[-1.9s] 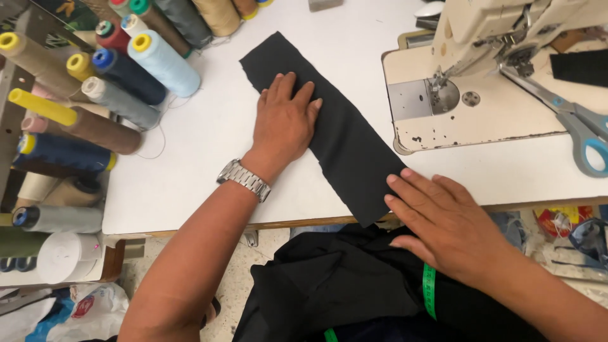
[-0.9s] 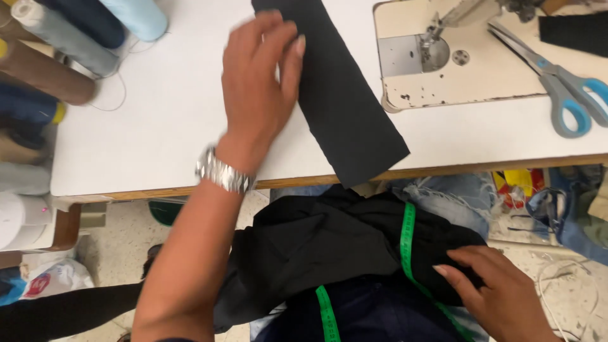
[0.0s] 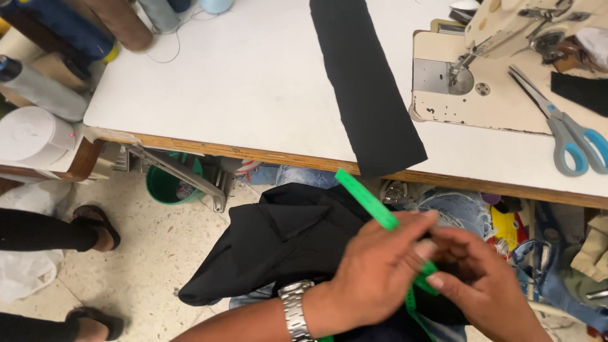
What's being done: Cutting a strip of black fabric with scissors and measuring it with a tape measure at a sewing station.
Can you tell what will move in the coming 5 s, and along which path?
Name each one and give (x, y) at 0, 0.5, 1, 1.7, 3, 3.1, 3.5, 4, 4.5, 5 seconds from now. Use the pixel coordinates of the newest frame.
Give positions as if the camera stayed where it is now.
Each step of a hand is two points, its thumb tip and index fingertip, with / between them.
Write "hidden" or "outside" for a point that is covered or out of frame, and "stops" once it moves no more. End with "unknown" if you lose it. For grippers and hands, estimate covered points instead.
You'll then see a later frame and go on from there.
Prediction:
green tape measure: (418, 274) (490, 211) (503, 194) (493, 200) (488, 201) (488, 202) (486, 201) (487, 176) (485, 192) (500, 204)
grey and blue scissors: (556, 118) (556, 118) (556, 118) (556, 118) (556, 118) (556, 118) (556, 118) (556, 118) (557, 129) (574, 138)
left hand: (422, 248)/(433, 219) (445, 226)/(417, 162) (432, 222)/(426, 191) (436, 228)/(430, 189) (444, 226)/(435, 179) (444, 226)/(434, 178) (440, 224)/(428, 175) (438, 232)/(437, 172) (426, 203)/(433, 149) (428, 195)/(429, 167)
right hand: (430, 280)/(431, 235) (459, 174)/(451, 162) (458, 151)/(448, 144) (455, 147)/(447, 136) (451, 149)/(444, 138) (452, 149)/(445, 139) (452, 149)/(445, 138) (572, 136)/(580, 126) (581, 164)/(581, 139) (602, 171)/(607, 152)

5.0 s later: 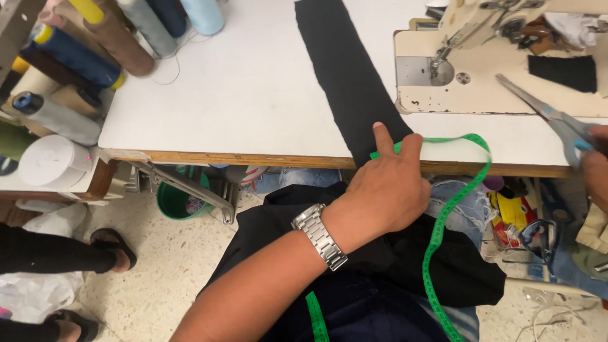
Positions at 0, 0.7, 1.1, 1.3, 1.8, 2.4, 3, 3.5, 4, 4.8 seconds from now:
green tape measure: (473, 182) (478, 159) (478, 161) (479, 164) (476, 162) (466, 166) stops
grey and blue scissors: (556, 118) (546, 108) (546, 108) (546, 108) (546, 108) (549, 112) (484, 206) (438, 272) (413, 259) (407, 255)
left hand: (413, 183)/(413, 157) (405, 178)/(415, 129) (391, 146)/(400, 119) (391, 133)/(402, 140) (384, 153)/(404, 149) (379, 147)/(398, 148) (381, 144)/(401, 142) (379, 149)/(400, 147) stops
right hand: (586, 147)/(589, 128) (403, 180)/(397, 162) (401, 173)/(397, 161) (404, 177)/(399, 164) (403, 174)/(397, 164) (546, 156)/(552, 133) unknown

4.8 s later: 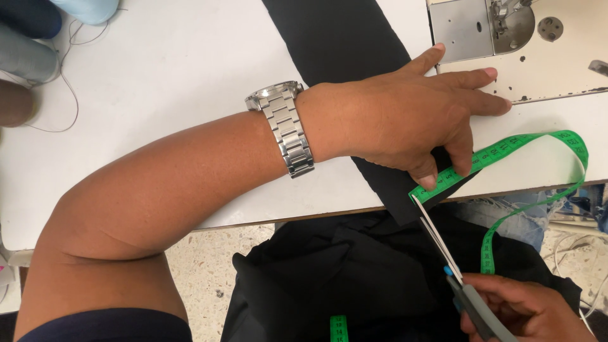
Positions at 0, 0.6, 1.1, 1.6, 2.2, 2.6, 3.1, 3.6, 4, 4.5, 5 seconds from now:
black fabric strip: (350, 59) (350, 59) (350, 59) (350, 59) (350, 59) (373, 57) (301, 69) (339, 79) (317, 139) (310, 97) (329, 79)
green tape measure: (566, 192) (563, 195) (550, 186) (511, 160) (458, 225) stops
grey and blue scissors: (456, 277) (451, 281) (556, 269) outside (514, 279) (523, 254) (538, 248) (549, 233) (514, 237) (502, 195) (491, 155)
left hand: (427, 184)/(455, 173) (425, 182)/(458, 174) (479, 221)/(514, 192) outside (437, 238)/(439, 229) (449, 153)/(418, 115) (283, 138)/(295, 128) (464, 138)/(428, 100) (307, 125)/(268, 92) (302, 40)/(267, 15) outside
right hand: (476, 341)/(464, 277) outside/(457, 281) (561, 291)/(541, 267) outside/(606, 242) (529, 333)/(506, 268) (540, 301)/(520, 242) (532, 307)/(542, 234) (529, 247)/(521, 232) (521, 260)/(511, 230) unknown

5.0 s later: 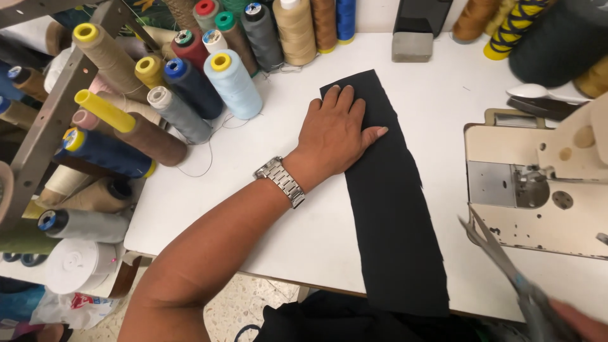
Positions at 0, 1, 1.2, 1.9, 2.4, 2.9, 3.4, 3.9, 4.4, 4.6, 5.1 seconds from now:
black fabric strip: (387, 185) (386, 172) stops
grey and blue scissors: (519, 281) (401, 96) (399, 93) (519, 339) outside outside outside outside outside outside outside
left hand: (384, 129)/(357, 112) (373, 116)/(355, 91) (373, 113)/(353, 89) (422, 265)/(419, 238) (413, 307)/(418, 294) (405, 307)/(414, 296) (413, 310)/(415, 303) (415, 313)/(417, 306) (403, 332)/(400, 325) (442, 327)/(436, 309) (433, 323)/(439, 301)
right hand: (553, 331)/(544, 285) (419, 123)/(421, 109) (419, 119)/(418, 105) outside/(504, 303) outside outside outside outside outside outside outside

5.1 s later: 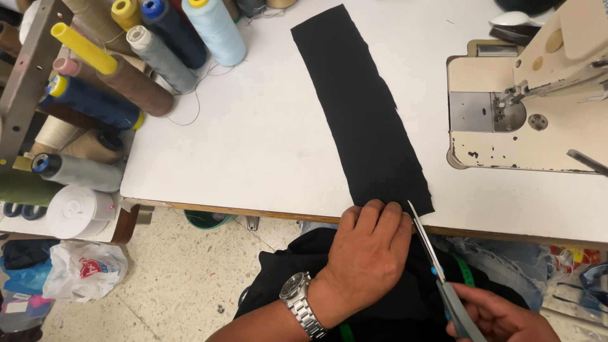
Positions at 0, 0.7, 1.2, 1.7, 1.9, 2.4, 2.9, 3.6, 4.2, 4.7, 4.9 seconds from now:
black fabric strip: (361, 110) (362, 114) (366, 116) (368, 119) (368, 119) (372, 127) (375, 135) (377, 141) (381, 145) (384, 153) (385, 153)
grey and blue scissors: (439, 274) (440, 280) (439, 279) (440, 272) (441, 272) (440, 267) (440, 260) (441, 254) (442, 249) (439, 241) (441, 240)
left hand: (401, 229)/(407, 211) (405, 232)/(409, 216) (407, 234)/(413, 219) (411, 237)/(417, 225) (411, 237)/(416, 227) (418, 248)/(424, 238) (421, 254)/(429, 246) (423, 264)/(433, 252) (429, 268)/(435, 262) (430, 278)/(435, 275) (433, 277)/(437, 277)
right hand: (482, 328)/(455, 289) (483, 336)/(456, 295) outside/(453, 293) (449, 340)/(453, 285) (450, 335)/(453, 284) (448, 328)/(452, 282) (445, 323)/(449, 275) (444, 315)/(447, 268) (439, 309)/(441, 261) (443, 300)/(442, 256) (448, 299)/(445, 257)

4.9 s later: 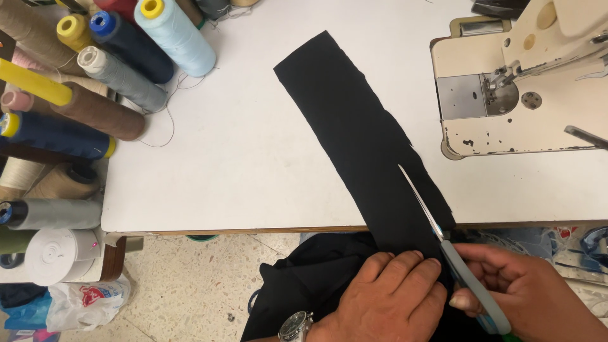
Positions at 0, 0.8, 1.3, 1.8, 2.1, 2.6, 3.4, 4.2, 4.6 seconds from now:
black fabric strip: (372, 157) (381, 169) (390, 178) (389, 179) (391, 183) (385, 182) (382, 180) stops
grey and blue scissors: (441, 235) (434, 220) (432, 215) (431, 216) (427, 222) (430, 228) (430, 223) (422, 210) (421, 208)
left hand: (438, 289)/(441, 285) (447, 300)/(450, 298) (449, 308)/(451, 307) (430, 289)/(423, 278) (387, 189)/(380, 173) (388, 201)/(386, 188) (381, 205)/(384, 190) stops
right hand: (455, 296)/(446, 251) (448, 280)/(441, 235) (449, 274)/(437, 232) (445, 279)/(434, 237) (448, 277)/(435, 245) (443, 290)/(437, 246) (446, 286)/(441, 240) (435, 270)/(432, 231) (435, 266)/(430, 229)

